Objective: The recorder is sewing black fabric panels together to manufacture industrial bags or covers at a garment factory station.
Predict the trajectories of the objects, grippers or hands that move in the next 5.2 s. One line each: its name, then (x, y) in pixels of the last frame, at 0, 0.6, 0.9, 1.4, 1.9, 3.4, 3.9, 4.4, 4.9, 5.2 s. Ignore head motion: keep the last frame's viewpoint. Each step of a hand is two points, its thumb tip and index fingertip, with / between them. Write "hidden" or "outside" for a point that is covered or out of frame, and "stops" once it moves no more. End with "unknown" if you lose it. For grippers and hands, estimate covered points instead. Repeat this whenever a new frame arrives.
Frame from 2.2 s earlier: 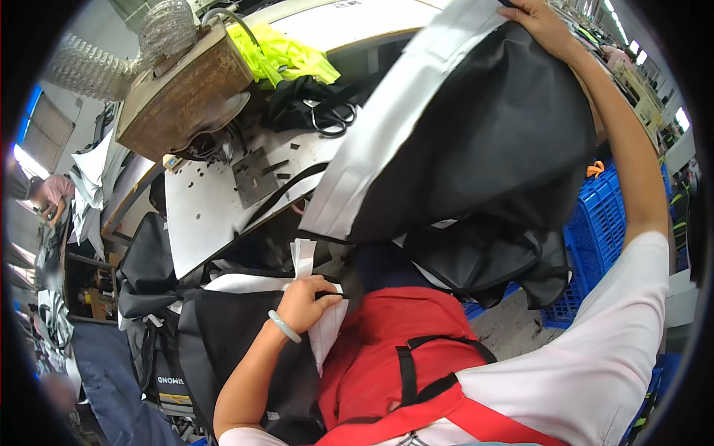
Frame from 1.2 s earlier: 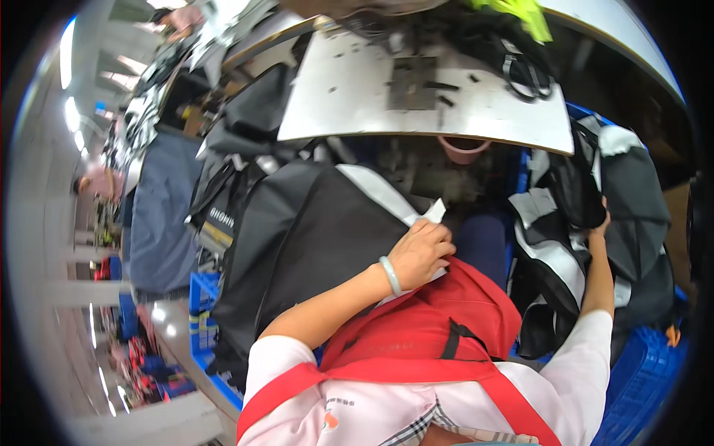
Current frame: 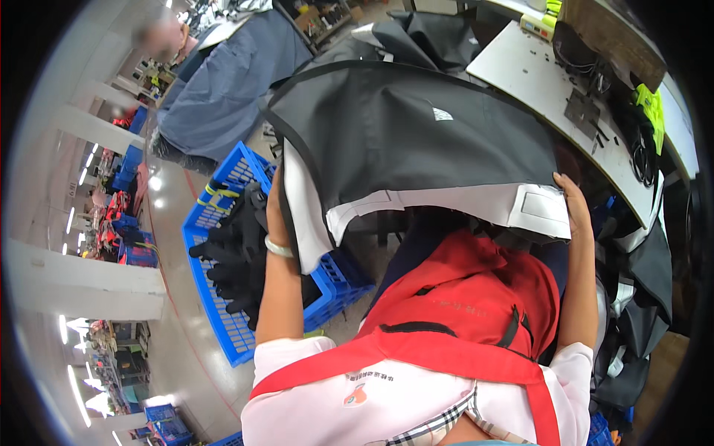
black bag panel with white trim: (413, 151) (447, 166) (433, 154) (465, 176) (477, 155) (508, 139) (533, 204) (550, 207) (556, 219) (588, 245)
left hand: (275, 192)/(292, 171) (359, 130)/(378, 126) (419, 61)/(435, 52) (558, 117)/(573, 116) (559, 116)/(556, 116) (586, 92)/(581, 89) (485, 189)/(518, 178) (501, 196)/(520, 194) (492, 186)/(514, 181) (519, 198)/(529, 194)
right hand: (559, 171)/(552, 173) (537, 199)/(539, 186) (403, 226)/(419, 195) (508, 176)/(502, 157) (551, 156)/(541, 148) (583, 128)/(576, 126) (590, 280)/(601, 274) (513, 265)/(516, 259) (555, 269)/(563, 255) (617, 324)/(640, 301)

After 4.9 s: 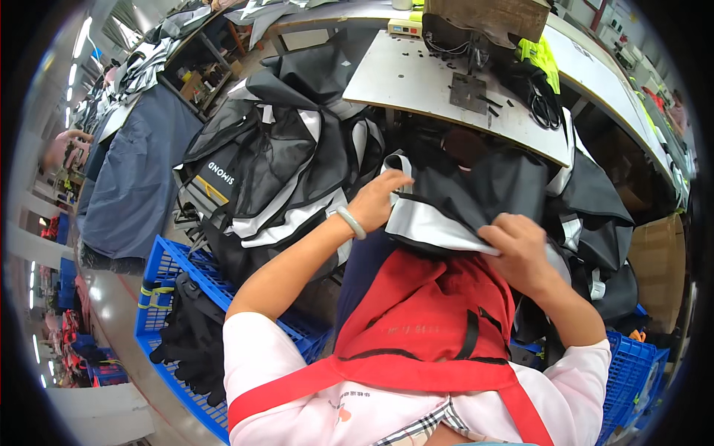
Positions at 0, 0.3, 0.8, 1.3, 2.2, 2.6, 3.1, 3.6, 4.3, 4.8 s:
black bag panel with white trim: (469, 206) (512, 214) (542, 174) (508, 140) (486, 141) (481, 137) (573, 171) (634, 258) (579, 268) (547, 287)
left hand: (395, 203)/(414, 189) (425, 203)/(433, 195) (470, 162)/(468, 155) (461, 109)/(463, 106) (464, 79)/(458, 79) (460, 67)/(453, 65) (417, 164)/(433, 156) (605, 240)/(621, 235) (521, 286)/(546, 254) (525, 292)/(532, 267)
right hand: (487, 253)/(489, 238) (573, 270)/(586, 241) (492, 191)/(498, 154) (489, 113)/(488, 112) (481, 85)/(480, 86) (495, 69)/(492, 71) (560, 152)/(563, 170) unknown

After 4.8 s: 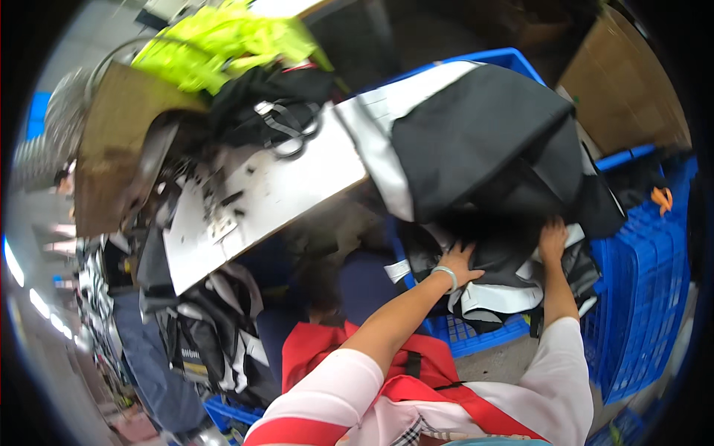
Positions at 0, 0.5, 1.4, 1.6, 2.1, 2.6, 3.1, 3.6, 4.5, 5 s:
black bag panel with white trim: (502, 256) (477, 264) (495, 294) stops
black SIMOND bag panel: (212, 340) (212, 340) (212, 340) (201, 342) (192, 366) (202, 359) (188, 375) (201, 360) (217, 370) (179, 416)
left hand: (480, 274)/(474, 237) (467, 293)/(466, 256) (237, 371)/(238, 365) (220, 361)/(232, 352) (223, 373)/(243, 375) (248, 368)/(260, 370) (204, 377)/(221, 375) (239, 365)/(255, 366) (231, 406)/(225, 404) (178, 434)/(173, 430)
right hand: (546, 226)/(550, 215) (467, 159)/(458, 139) (411, 247)/(403, 242) (407, 242)/(400, 239) (397, 239)/(392, 237) (339, 298)/(337, 295) (278, 371)/(270, 371) (238, 350)/(244, 352) (246, 306)/(247, 308) (232, 408)/(212, 388)

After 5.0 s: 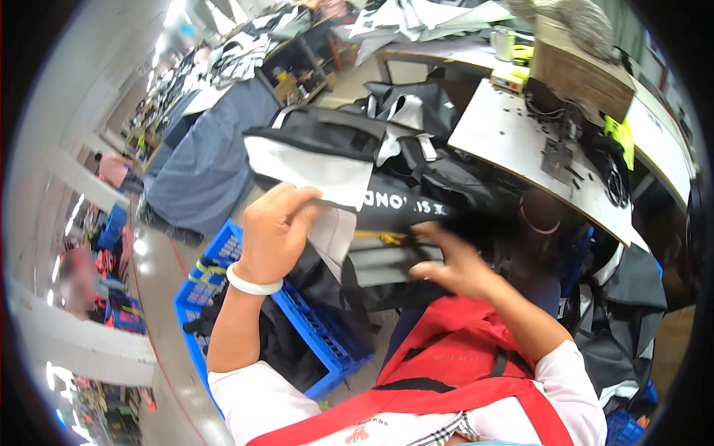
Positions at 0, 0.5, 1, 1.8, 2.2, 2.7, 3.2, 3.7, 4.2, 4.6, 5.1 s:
black SIMOND bag panel: (385, 206) (424, 232) (486, 206) (483, 196) (467, 223) (402, 261) (411, 261) (460, 266) (470, 269) (500, 239) (505, 222)
left hand: (311, 213)/(316, 201) (476, 189)/(465, 188) (549, 164)/(544, 167) (558, 140)/(554, 140) (538, 205)/(538, 198) (404, 344)/(402, 346) (411, 196)/(410, 196) (472, 257)/(470, 251) (526, 241)/(525, 232) (562, 174)/(559, 171) (559, 153)/(553, 150)
right hand: (416, 271)/(419, 232) (473, 270)/(467, 254) (545, 204)/(541, 193) (561, 166)/(555, 157) (544, 227)/(534, 230) (463, 234)/(466, 210) (515, 263)/(519, 259) (543, 317)/(547, 308) (543, 267)/(541, 265) (579, 198)/(574, 201) (578, 169)/(575, 174)

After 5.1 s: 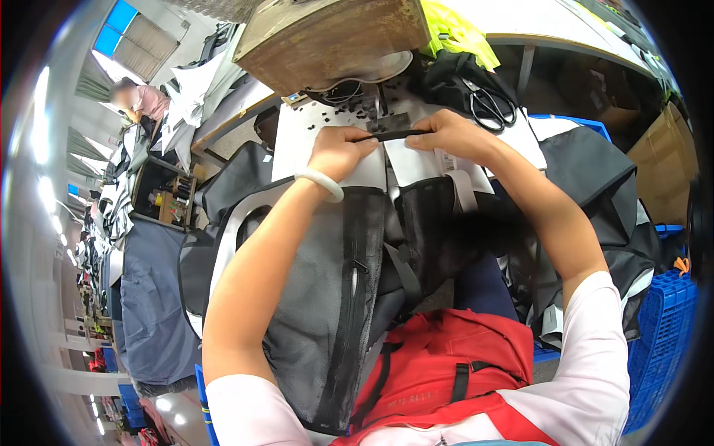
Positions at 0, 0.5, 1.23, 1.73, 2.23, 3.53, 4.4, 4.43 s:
black SIMOND bag panel: (363, 268) (359, 265) (313, 338) (437, 378) (531, 309) (512, 335) (518, 251) (518, 251)
black bag panel with white trim: (199, 268) (199, 268) (199, 268) (241, 284) (271, 256) (227, 287) (215, 279) (215, 279)
left hand: (376, 143)/(370, 142) (368, 131)/(361, 128) (505, 333)/(503, 329) (334, 337)/(336, 324) (363, 283)/(362, 272) (388, 219)/(399, 229) (383, 137)/(380, 143) (382, 136)/(379, 141)
right hand: (409, 145)/(414, 147) (399, 132)/(402, 132) (352, 290)/(304, 253) (600, 256)/(604, 253) (660, 228)/(657, 226) (444, 221)/(468, 216) (419, 131)/(426, 127) (418, 130)/(424, 127)

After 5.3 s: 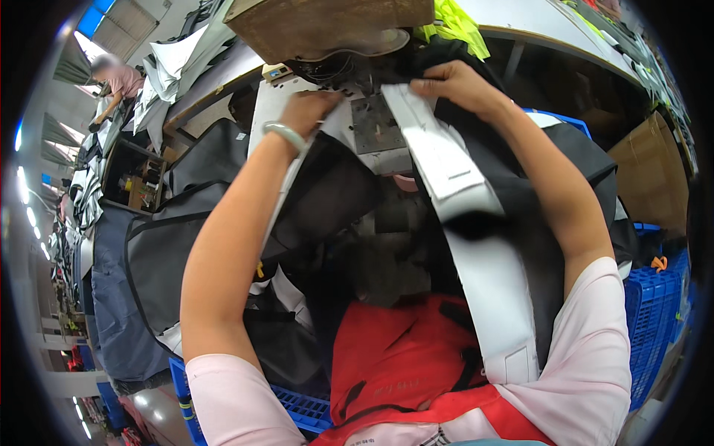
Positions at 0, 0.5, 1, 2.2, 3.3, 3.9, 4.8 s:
black SIMOND bag panel: (508, 240) (581, 236) (618, 233) (606, 200) stops
black bag panel with white trim: (173, 262) (260, 285) (272, 289) (269, 315) (400, 304) (455, 303) (441, 278)
left hand: (336, 102)/(336, 101) (383, 319)/(384, 314) (400, 345)/(400, 339) (214, 349)/(208, 343) (450, 358)/(452, 354) (403, 309)/(422, 299) (387, 202)/(388, 195)

